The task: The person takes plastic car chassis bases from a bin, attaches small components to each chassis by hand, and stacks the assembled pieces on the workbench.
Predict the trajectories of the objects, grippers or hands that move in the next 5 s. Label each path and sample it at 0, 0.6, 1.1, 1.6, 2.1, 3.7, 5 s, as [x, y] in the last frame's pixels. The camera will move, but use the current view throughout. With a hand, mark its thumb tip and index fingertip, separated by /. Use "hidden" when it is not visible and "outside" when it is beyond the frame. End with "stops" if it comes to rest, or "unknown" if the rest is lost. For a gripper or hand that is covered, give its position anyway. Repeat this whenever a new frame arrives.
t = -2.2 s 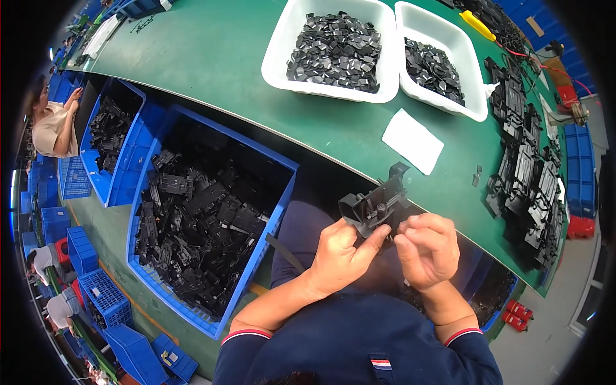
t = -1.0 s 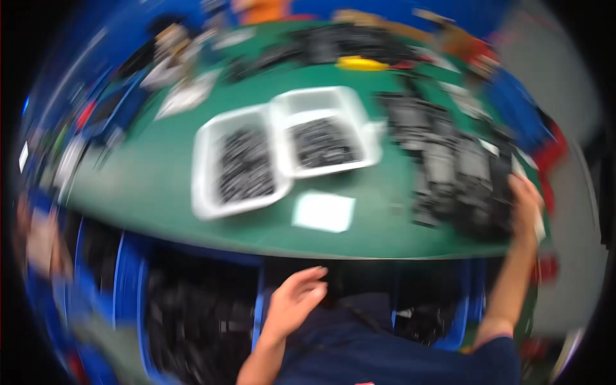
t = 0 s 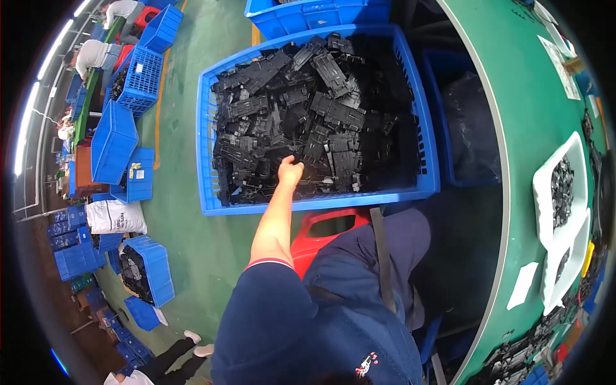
black plastic car chassis: hidden hidden [305, 162] [340, 169] [434, 192] [453, 222] [502, 284]
left hand: [301, 164]/[291, 157] [291, 143]/[292, 144] [316, 164]/[305, 164] [342, 102]/[359, 109] [431, 206]/[447, 165] [455, 249]/[462, 234] [499, 295]/[508, 283]

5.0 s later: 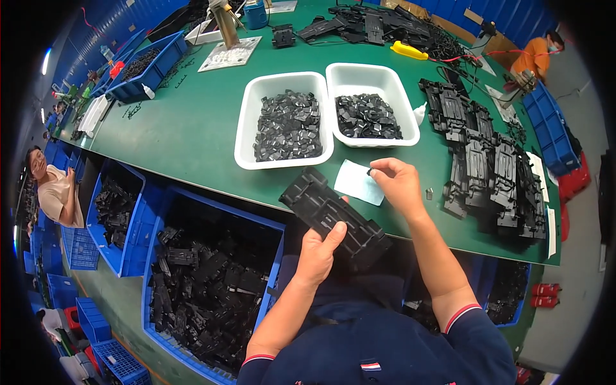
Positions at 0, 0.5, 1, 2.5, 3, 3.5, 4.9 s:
black plastic car chassis: [334, 218] [346, 212] [348, 210] [361, 234] [346, 236] [314, 230] [310, 234]
small black plastic tab: [371, 172] [368, 172] [367, 173] [397, 227] [392, 221] [383, 254] [375, 249]
left hand: [341, 225]/[342, 205] [351, 216]/[353, 198] [352, 214]/[360, 206] [377, 253]/[382, 252] [361, 251]/[369, 242] [319, 235]/[327, 218] [336, 257]/[340, 236]
right hand: [374, 171]/[372, 165] [371, 172]/[370, 166] [370, 171]/[369, 166] [399, 230]/[407, 229] [395, 225]/[402, 222] [387, 256]/[390, 255] [387, 255]/[382, 251]

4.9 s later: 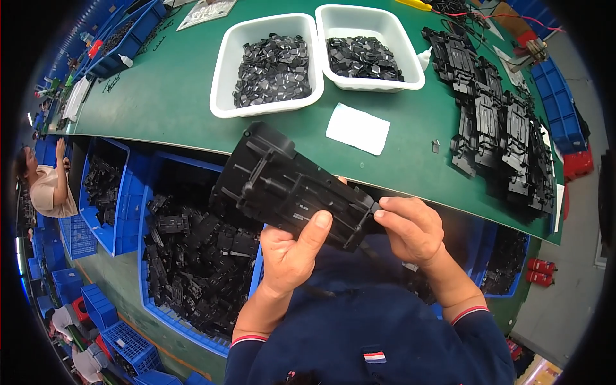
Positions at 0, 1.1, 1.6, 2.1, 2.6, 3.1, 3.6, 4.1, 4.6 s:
black plastic car chassis: [294, 189] [290, 185] [327, 175] [334, 165] [340, 165] [340, 164] [339, 164] [328, 171] [309, 163]
small black plastic tab: [435, 148] [434, 145] [390, 136] [377, 125] [375, 117] [370, 118] [380, 114] [389, 139] [386, 208]
left hand: [327, 217]/[331, 190] [298, 195]/[300, 177] [337, 183]/[341, 163] [341, 168]/[348, 156] [348, 169]/[355, 160] [347, 165]/[357, 158] [347, 165]/[356, 157] [339, 176]/[346, 164] [328, 171]/[338, 171]
right hand: [388, 214]/[383, 210] [435, 151]/[439, 144] [395, 138]/[391, 128] [382, 129]/[378, 123] [377, 117]/[374, 111] [376, 118]/[370, 113] [387, 116]/[384, 108] [396, 146]/[398, 139] [384, 215]/[389, 214]

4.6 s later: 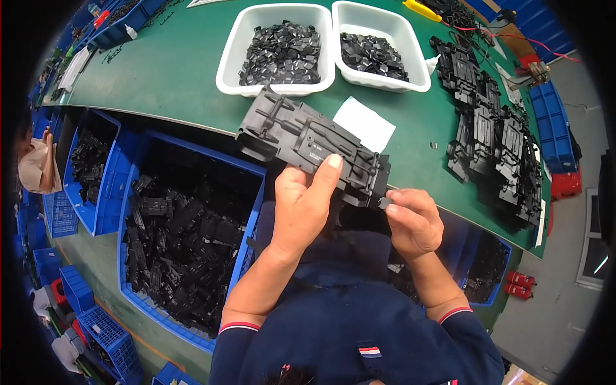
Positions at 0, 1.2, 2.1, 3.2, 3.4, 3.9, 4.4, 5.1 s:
black plastic car chassis: [316, 148] [312, 145] [312, 150] [243, 182] [241, 182] [276, 180] [294, 180] [331, 157]
small black plastic tab: [384, 203] [374, 199] [373, 196] hidden hidden hidden hidden hidden
small black plastic tab: hidden hidden hidden hidden [299, 61] [316, 54] [332, 54] [387, 114]
left hand: [335, 158]/[344, 160] [341, 160]/[347, 164] [341, 163]/[344, 159] [255, 192]/[261, 184] [253, 191]/[259, 182] [288, 189]/[296, 187] [307, 188]/[315, 185] [341, 165]/[347, 159]
right hand: [383, 209]/[389, 207] [379, 207]/[379, 201] [379, 204]/[380, 198] [310, 69]/[308, 70] [303, 61]/[303, 61] [323, 59]/[327, 51] [335, 56]/[332, 49] [396, 111]/[397, 107]

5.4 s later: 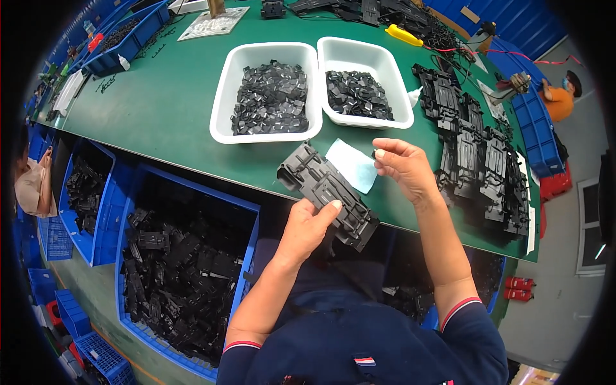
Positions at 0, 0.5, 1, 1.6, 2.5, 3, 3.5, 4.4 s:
black plastic car chassis: [328, 196] [331, 198] [333, 196] [334, 195] [339, 208] [342, 211] [342, 214] [343, 218]
small black plastic tab: [374, 154] [367, 153] [358, 155] [357, 156] [376, 198] [370, 203] stops
left hand: [337, 200]/[344, 196] [339, 202]/[346, 199] [341, 202]/[348, 199] [344, 201]/[350, 195] [360, 234]/[362, 229] [364, 246]/[366, 239] stops
right hand: [379, 152]/[377, 148] [370, 152]/[367, 149] [361, 157]/[357, 152] [361, 156]/[358, 152] [382, 206]/[382, 204] [377, 212]/[375, 211] stops

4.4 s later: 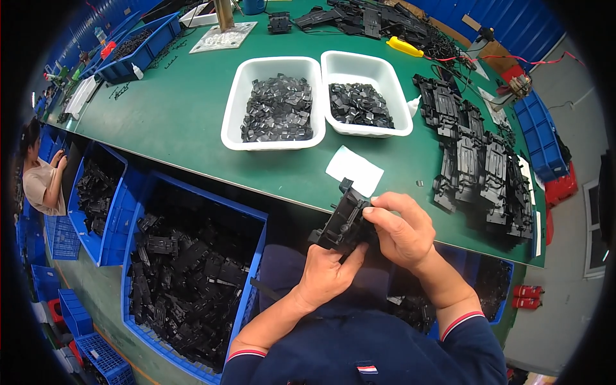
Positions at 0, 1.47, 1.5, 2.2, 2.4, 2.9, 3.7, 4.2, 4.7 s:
black plastic car chassis: [345, 219] [288, 222] [289, 222] [330, 221] [343, 209] [349, 202] [348, 204] stops
small black plastic tab: hidden hidden hidden [367, 137] [382, 158] [370, 163] [365, 164] [379, 169] [365, 222]
left hand: [364, 246]/[365, 238] [302, 237]/[306, 234] [302, 237]/[307, 235] [342, 234]/[346, 231] [353, 218]/[357, 215] [358, 211]/[361, 208] [358, 211]/[362, 209] [359, 215]/[361, 215] [369, 234]/[369, 231]
right hand: [377, 215]/[373, 207] [300, 125]/[301, 123] [300, 123]/[301, 123] [371, 140]/[369, 133] [386, 158]/[383, 152] [373, 165]/[368, 161] [368, 163]/[368, 162] [388, 175]/[385, 168] [371, 229]/[374, 225]

